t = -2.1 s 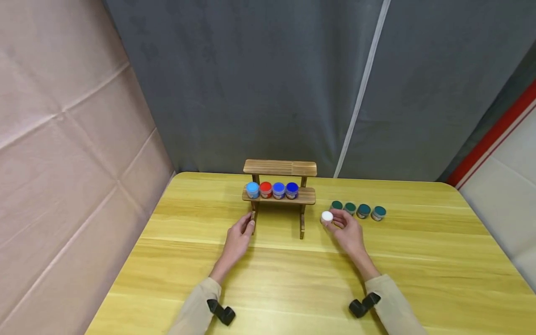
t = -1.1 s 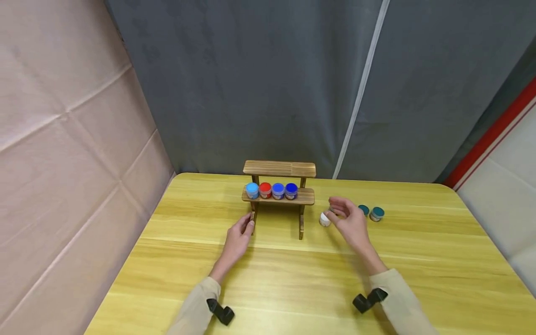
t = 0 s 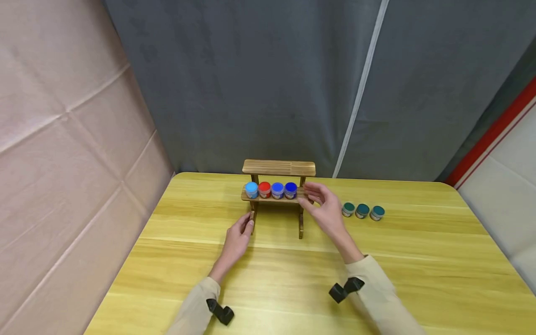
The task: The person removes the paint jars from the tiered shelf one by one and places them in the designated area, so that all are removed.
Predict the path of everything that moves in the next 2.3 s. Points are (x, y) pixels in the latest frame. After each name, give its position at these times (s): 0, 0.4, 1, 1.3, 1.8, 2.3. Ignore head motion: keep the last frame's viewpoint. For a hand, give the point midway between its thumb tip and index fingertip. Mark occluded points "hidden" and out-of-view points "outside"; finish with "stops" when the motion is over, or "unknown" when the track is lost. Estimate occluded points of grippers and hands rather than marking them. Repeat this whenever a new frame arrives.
dark blue paint jar: (291, 190) (291, 190) (290, 189) (291, 190) (295, 190) (302, 191)
right hand: (302, 192) (293, 189) (289, 189) (289, 189) (293, 188) (299, 190)

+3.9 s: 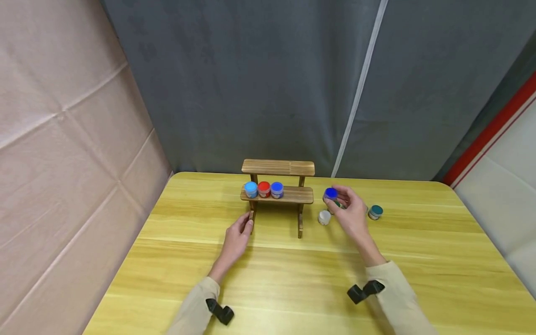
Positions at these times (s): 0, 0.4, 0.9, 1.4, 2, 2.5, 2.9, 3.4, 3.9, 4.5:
dark blue paint jar: (331, 195) (337, 200) (341, 208) (339, 215) (337, 217) (335, 220) (335, 220) (335, 220) (335, 220) hidden
right hand: (330, 194) (338, 200) (342, 208) (340, 215) (338, 218) (340, 215) (339, 210) (334, 202) (326, 198) (311, 197)

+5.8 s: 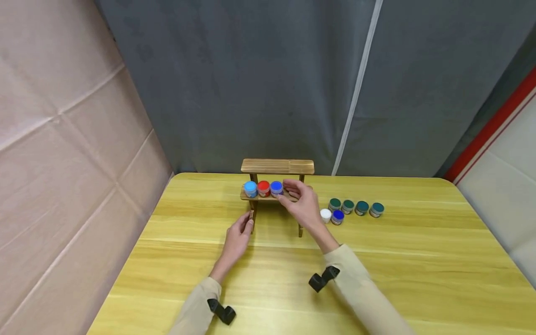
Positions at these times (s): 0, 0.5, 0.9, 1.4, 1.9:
medium blue paint jar: (276, 189) (276, 188) (276, 189) (285, 188) (297, 187)
right hand: (280, 190) (276, 188) (276, 188) (284, 189) (296, 186)

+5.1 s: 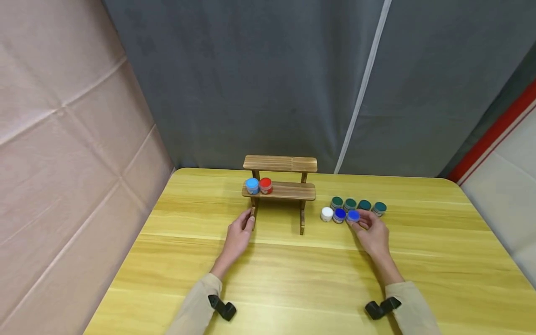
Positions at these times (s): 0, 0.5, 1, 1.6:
right hand: (355, 218) (356, 217) (355, 210) (333, 198)

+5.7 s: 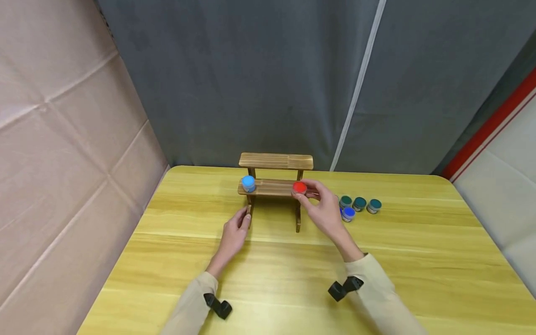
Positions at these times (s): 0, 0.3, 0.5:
red paint jar: (299, 190) (307, 191) (312, 193)
right hand: (297, 189) (304, 190) (311, 193)

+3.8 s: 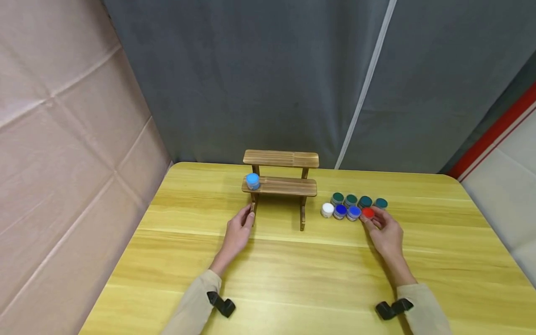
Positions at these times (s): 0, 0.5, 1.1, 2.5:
right hand: (369, 213) (374, 209) (363, 197) unknown

